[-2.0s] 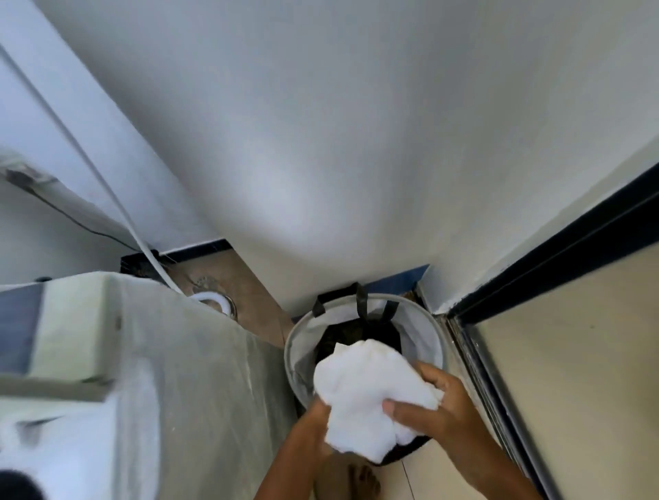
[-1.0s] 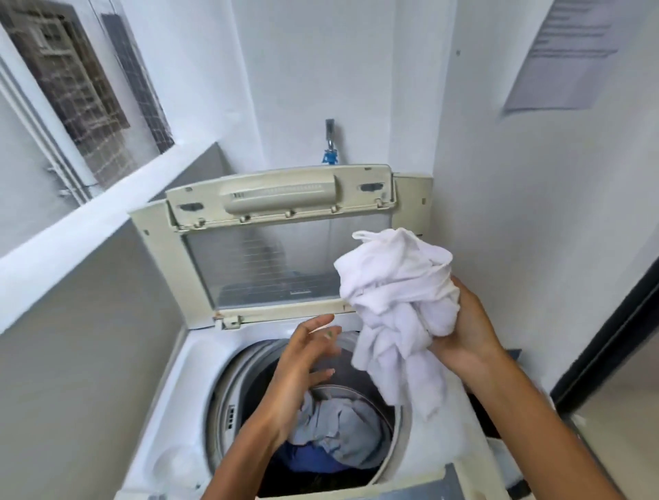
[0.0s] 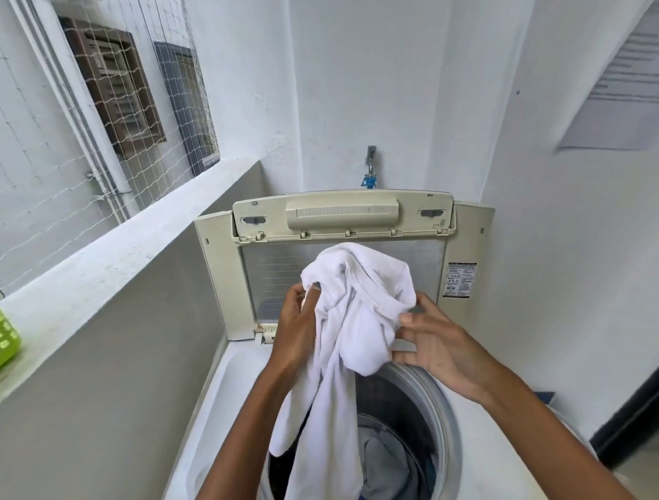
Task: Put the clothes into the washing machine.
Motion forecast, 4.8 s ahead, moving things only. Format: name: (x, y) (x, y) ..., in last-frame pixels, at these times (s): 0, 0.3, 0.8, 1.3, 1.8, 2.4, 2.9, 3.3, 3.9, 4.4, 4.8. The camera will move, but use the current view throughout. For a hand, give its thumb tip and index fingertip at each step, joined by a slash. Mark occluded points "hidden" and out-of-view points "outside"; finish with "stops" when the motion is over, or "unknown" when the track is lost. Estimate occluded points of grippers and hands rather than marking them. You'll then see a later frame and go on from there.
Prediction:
white long-sleeved T-shirt: (345, 335) (349, 331) (353, 310) (368, 352) (376, 320) (342, 380) (327, 481) (345, 456) stops
left hand: (317, 280)/(324, 285) (312, 289)/(313, 289) (282, 260)/(290, 258) (309, 265)/(306, 281) (286, 218)/(269, 234) (305, 286)/(293, 300) (332, 407)/(325, 415) (434, 408)/(437, 409) outside/(639, 462) (539, 444)/(528, 442) (497, 464)/(491, 458)
right hand: (394, 326)/(381, 294) (396, 292)/(395, 285) (420, 253)/(427, 247) (444, 226)/(464, 230) (450, 193)/(487, 228) (386, 305)/(396, 308) (394, 432)/(383, 419) (466, 426)/(457, 420) (631, 453)/(621, 451) (548, 458)/(541, 456) (480, 491)/(482, 463)

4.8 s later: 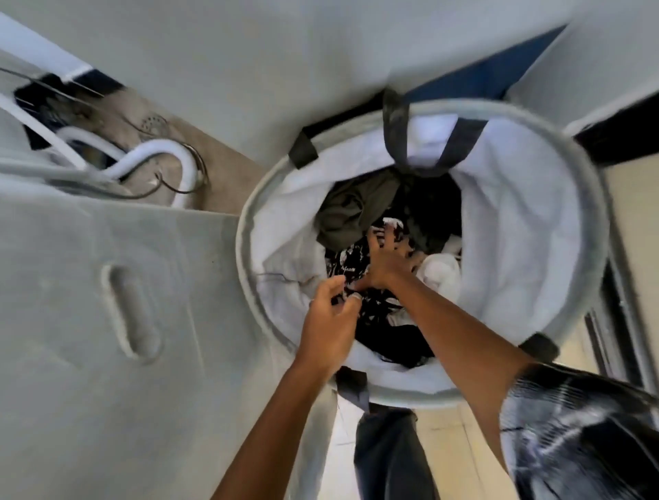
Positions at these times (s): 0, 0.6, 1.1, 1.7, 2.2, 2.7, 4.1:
black and white leaf-print pants: (366, 270) (368, 307) (411, 349) hidden hidden hidden hidden
cream buttoned shirt: hidden hidden (499, 187) (626, 485) hidden hidden hidden
left hand: (353, 295)/(349, 277) (304, 276)/(349, 294) (356, 319)/(402, 326) unknown
right hand: (353, 287)/(368, 232) (379, 359)/(389, 324) unknown

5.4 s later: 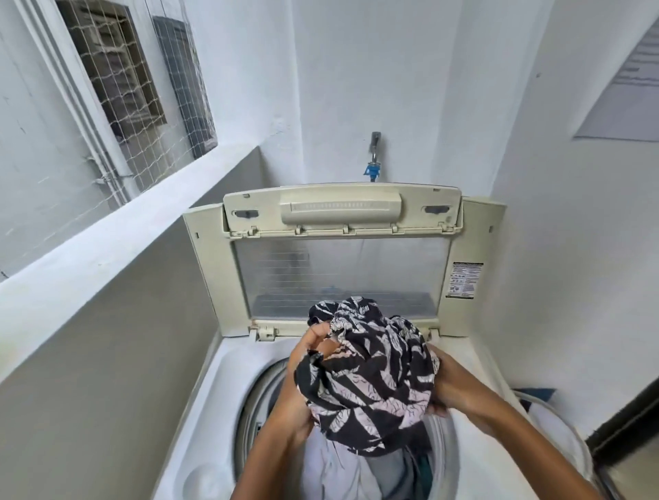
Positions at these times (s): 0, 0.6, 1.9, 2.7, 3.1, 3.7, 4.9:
black and white leaf-print pants: (369, 373) (369, 370) (385, 324) (378, 298) (375, 284) (341, 455) (341, 455)
left hand: (345, 342)/(345, 333) (352, 329)/(344, 314) (378, 308)/(392, 317) unknown
right hand: (422, 380)/(397, 365) (363, 312)/(365, 300) (469, 165)/(475, 150) unknown

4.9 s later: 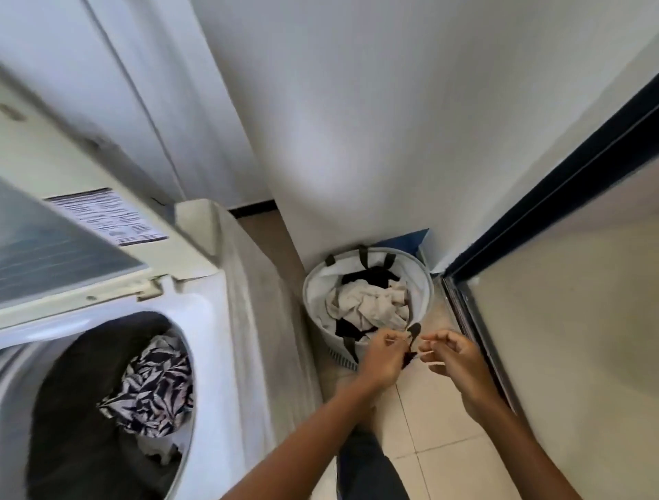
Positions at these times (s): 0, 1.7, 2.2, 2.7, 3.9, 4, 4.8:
cream buttoned shirt: (368, 305) (347, 289) (298, 340) (85, 462) outside outside outside
right hand: (432, 347)/(421, 342) (357, 290)/(367, 282) (300, 376)/(310, 341) outside outside outside outside

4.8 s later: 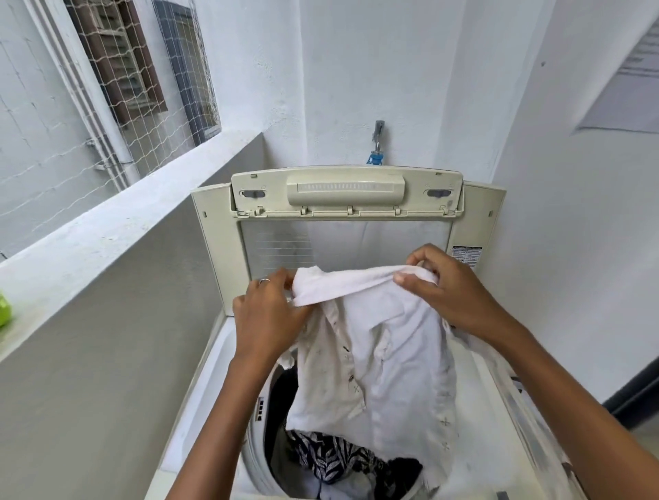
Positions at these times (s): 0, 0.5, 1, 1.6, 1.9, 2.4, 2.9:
cream buttoned shirt: (373, 356) (333, 325) (327, 360) (347, 413) (347, 413) (347, 413) hidden
black trousers: (504, 428) (504, 428) (504, 428) (504, 428) (504, 428) (504, 428) (491, 426)
left hand: (311, 289)/(297, 280) (303, 292)/(301, 266) (314, 350)/(306, 308) (385, 433)/(381, 411) (491, 401)/(495, 386) (603, 414)/(593, 409) (503, 431)/(495, 424)
right hand: (396, 276)/(407, 273) (394, 255)/(384, 237) (356, 349)/(348, 313) (406, 433)/(396, 429) (504, 403)/(490, 398) (601, 425)/(591, 420) (497, 421)/(510, 412)

